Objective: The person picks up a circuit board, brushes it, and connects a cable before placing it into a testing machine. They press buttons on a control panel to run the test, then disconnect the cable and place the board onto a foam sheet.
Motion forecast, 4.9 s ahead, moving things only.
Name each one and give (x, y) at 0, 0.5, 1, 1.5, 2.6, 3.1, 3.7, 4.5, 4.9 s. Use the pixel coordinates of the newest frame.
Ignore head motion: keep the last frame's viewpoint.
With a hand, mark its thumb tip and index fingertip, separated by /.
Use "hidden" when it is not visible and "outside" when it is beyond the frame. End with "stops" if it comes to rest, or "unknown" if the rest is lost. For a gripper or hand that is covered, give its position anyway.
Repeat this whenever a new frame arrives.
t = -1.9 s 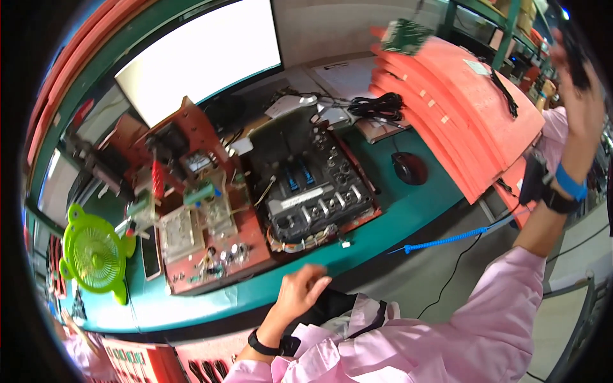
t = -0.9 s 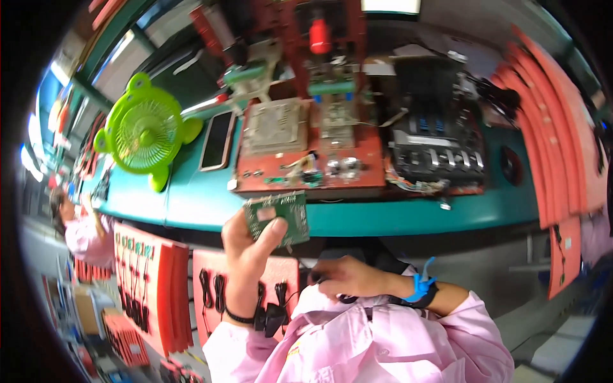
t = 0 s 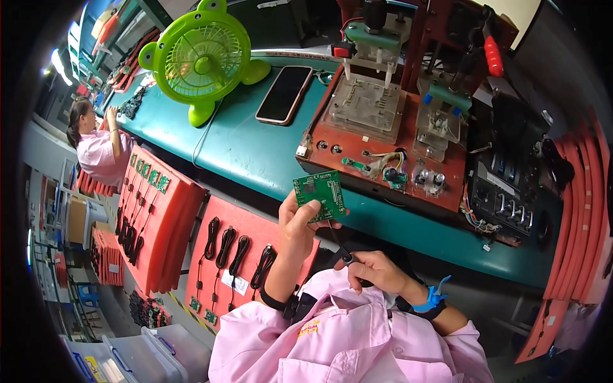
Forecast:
green circuit board with attached black cable: (320, 196) (319, 195) (318, 199) (317, 199) (315, 205) (334, 220) (329, 223) (285, 222) (291, 224)
left hand: (316, 202)/(326, 185) (312, 197)/(322, 183) (308, 204)/(312, 186) (309, 205)/(314, 188) (312, 204)/(315, 189) (328, 211)/(332, 200) (296, 217)/(322, 192) (251, 223)/(286, 195) (254, 221)/(292, 193)

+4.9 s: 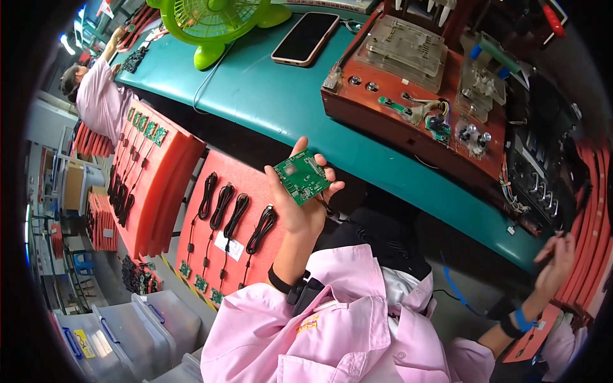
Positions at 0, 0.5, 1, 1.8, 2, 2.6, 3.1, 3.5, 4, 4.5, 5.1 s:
green circuit board with attached black cable: (303, 177) (305, 177) (316, 181) (303, 176) (296, 175) (302, 173) (304, 172) (307, 175) (309, 177) (303, 178) (299, 170)
black cleaning brush: hidden (340, 206) (322, 179) (324, 196) (318, 206) (337, 151) (337, 202) (319, 210) (323, 197) (335, 191) (345, 179)
left hand: (259, 169)/(306, 142) (259, 171)/(310, 142) (269, 171)/(318, 146) (261, 171)/(308, 145) (256, 169)/(302, 142) (261, 163)/(305, 139) (262, 166)/(307, 142) (267, 173)/(311, 143) (264, 170)/(311, 142) (258, 173)/(306, 143) (260, 165)/(302, 139)
right hand: (558, 239)/(554, 231) (369, 243)/(363, 217) (355, 232)/(342, 208) (352, 232)/(335, 204) (347, 233)/(330, 205) (362, 197)/(357, 166) (361, 231)/(362, 211) (344, 222)/(353, 224) (340, 221)/(350, 224) (349, 214)/(358, 217) (368, 211)/(375, 213)

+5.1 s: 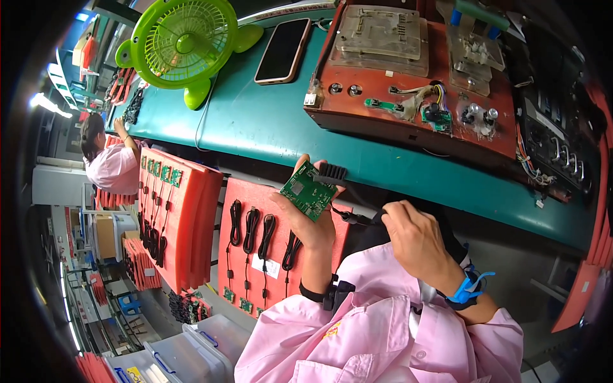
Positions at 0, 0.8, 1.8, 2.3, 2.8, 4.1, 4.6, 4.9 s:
green circuit board with attached black cable: (308, 191) (305, 188) (312, 190) (310, 191) (309, 197) hidden (320, 201) (319, 193)
black cleaning brush: (356, 190) (342, 199) (353, 193) (337, 223) (327, 212) (405, 218) (371, 229) (356, 211)
right hand: (385, 218)/(393, 218) (369, 225)/(376, 222) (374, 228)/(381, 229) (370, 238)/(371, 246) (370, 225)/(372, 227) (429, 241)/(430, 238) (394, 254)/(395, 248) (377, 228)/(382, 231)

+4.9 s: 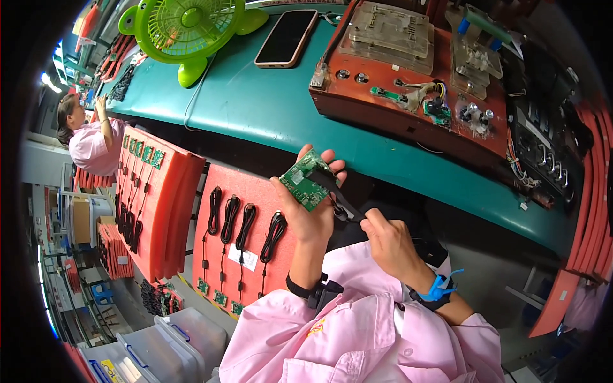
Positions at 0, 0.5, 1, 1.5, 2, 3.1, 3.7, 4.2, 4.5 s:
green circuit board with attached black cable: (308, 179) (305, 177) (305, 142) (316, 145) (322, 146) (316, 144) (320, 145) (308, 146) (306, 143)
black cleaning brush: (344, 200) (345, 196) (383, 176) (355, 154) (339, 143) (320, 146) (389, 185) (553, 161) (576, 157)
left hand: (270, 180)/(312, 148) (258, 185)/(302, 144) (299, 132)/(296, 123) (315, 162)/(305, 131) (319, 169)/(305, 133) (328, 170)/(283, 121) (324, 166)/(285, 122) (306, 174)/(290, 135) (301, 170)/(291, 131)
right hand: (364, 218)/(369, 222) (372, 226)/(375, 232) (410, 208)/(407, 200) (385, 196)/(368, 159) (379, 193)/(357, 157) (354, 176)/(337, 148) (418, 214)/(401, 187) (583, 213)/(586, 204) (580, 190)/(583, 178)

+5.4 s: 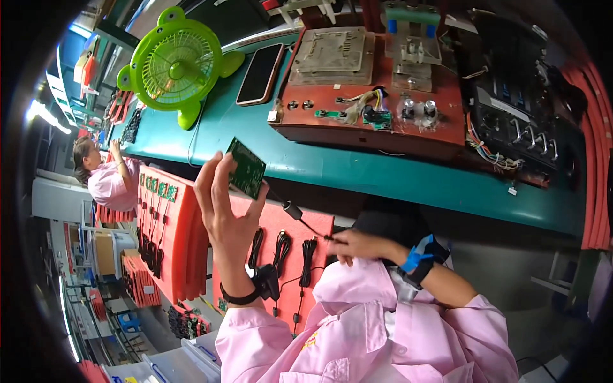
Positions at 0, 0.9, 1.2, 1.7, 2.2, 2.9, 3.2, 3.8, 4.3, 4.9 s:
green circuit board with attached black cable: (245, 169) (298, 207) (308, 207) (306, 209) (304, 209) (301, 213) stops
left hand: (265, 186)/(242, 151) (305, 232)/(256, 181) (306, 227)/(265, 181) (302, 227)/(262, 184) (301, 228)/(265, 184) (299, 231)/(266, 188) (299, 232)/(268, 190) (301, 233)/(269, 193) (301, 232)/(270, 194) (299, 234)/(278, 195)
right hand: (330, 249)/(335, 247) (308, 242)/(300, 241) (312, 238)/(310, 249) (306, 237)/(309, 253) (306, 239)/(308, 254) (303, 242)/(308, 259) (303, 243)/(308, 261) (305, 242)/(309, 259) (304, 243)/(310, 259) (302, 247)/(308, 261)

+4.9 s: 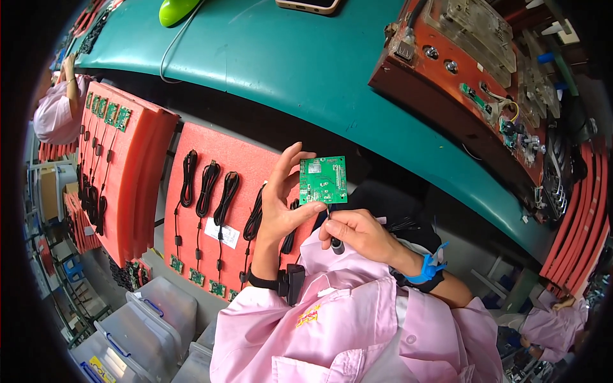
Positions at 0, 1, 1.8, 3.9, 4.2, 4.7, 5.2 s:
green circuit board with attached black cable: (323, 180) (426, 188) outside (476, 2) stops
left hand: (326, 207)/(297, 144) (368, 167)/outside (394, 6)/outside unknown
right hand: (326, 224)/(325, 240) (425, 269)/(390, 260) (406, 234)/(393, 182) (351, 193)/(363, 178) (334, 184)/(338, 176) (307, 194)/(306, 170) (284, 161)/(284, 163)

